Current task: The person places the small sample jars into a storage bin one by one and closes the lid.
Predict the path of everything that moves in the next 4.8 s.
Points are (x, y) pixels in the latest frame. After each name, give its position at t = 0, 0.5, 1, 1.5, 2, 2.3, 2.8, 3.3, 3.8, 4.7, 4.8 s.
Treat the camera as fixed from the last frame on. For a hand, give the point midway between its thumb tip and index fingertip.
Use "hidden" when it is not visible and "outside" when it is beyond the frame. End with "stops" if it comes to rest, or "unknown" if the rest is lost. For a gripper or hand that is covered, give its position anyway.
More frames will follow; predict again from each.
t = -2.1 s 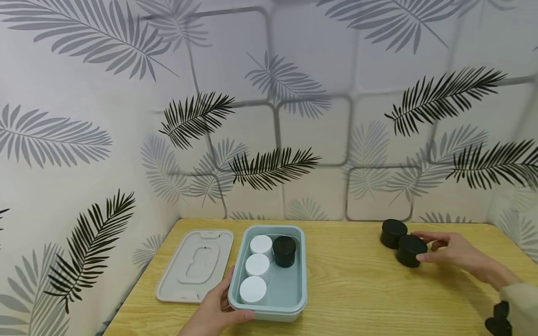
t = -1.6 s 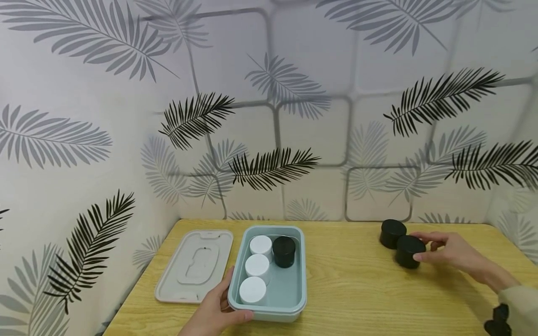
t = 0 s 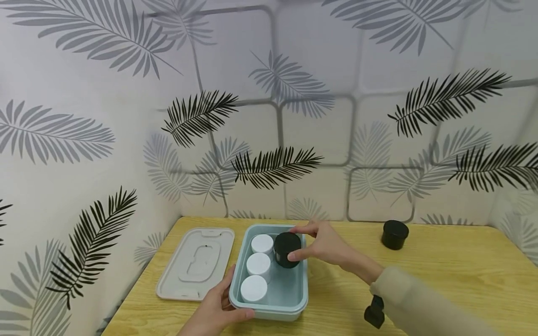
small black jar: (288, 249) (286, 260) (285, 266) stops
right hand: (288, 237) (285, 247) (285, 253) (284, 255) (284, 256) (284, 256) (304, 233) (379, 215) (392, 222) (387, 223) (386, 224)

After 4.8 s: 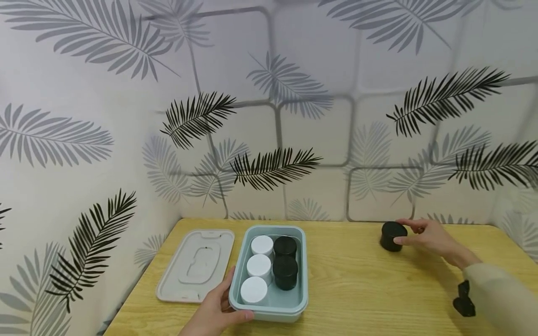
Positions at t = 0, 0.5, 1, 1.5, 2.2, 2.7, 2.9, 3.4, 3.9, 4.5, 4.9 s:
small black jar: (393, 236) (369, 238) (327, 245) (293, 268) (285, 288) (284, 289) (282, 290) (282, 291) (284, 293) stops
right hand: (386, 224) (363, 225) (325, 231) (294, 252) (284, 272) (284, 275) (283, 277) (283, 278) (283, 274) (311, 267) (310, 311)

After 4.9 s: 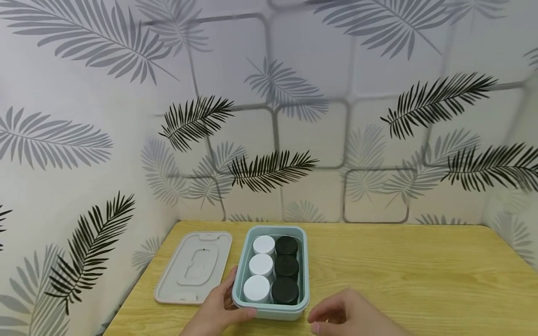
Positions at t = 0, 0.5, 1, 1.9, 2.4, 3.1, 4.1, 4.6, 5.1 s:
white plastic bin lid: (196, 267) (196, 267) (196, 267) (195, 267) (193, 267) (191, 269) (192, 265) (209, 254) (239, 243)
left hand: (249, 273) (182, 273) (165, 277) (168, 278) (165, 278) (161, 280) (154, 275) (172, 266) (204, 255)

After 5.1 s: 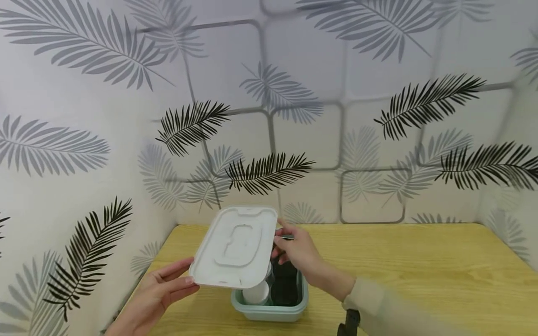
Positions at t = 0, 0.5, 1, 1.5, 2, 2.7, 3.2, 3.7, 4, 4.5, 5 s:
white plastic bin lid: (236, 245) (258, 241) (265, 234) (268, 225) (269, 215) (263, 209) (268, 232) (270, 257) (270, 262) stops
left hand: (202, 258) (223, 254) (233, 247) (236, 229) (238, 217) (233, 207) (240, 234) (241, 259) (241, 266) stops
right hand: (276, 224) (294, 205) (298, 199) (300, 193) (303, 192) (301, 202) (302, 219) (301, 237) (300, 243) (301, 248) (301, 248)

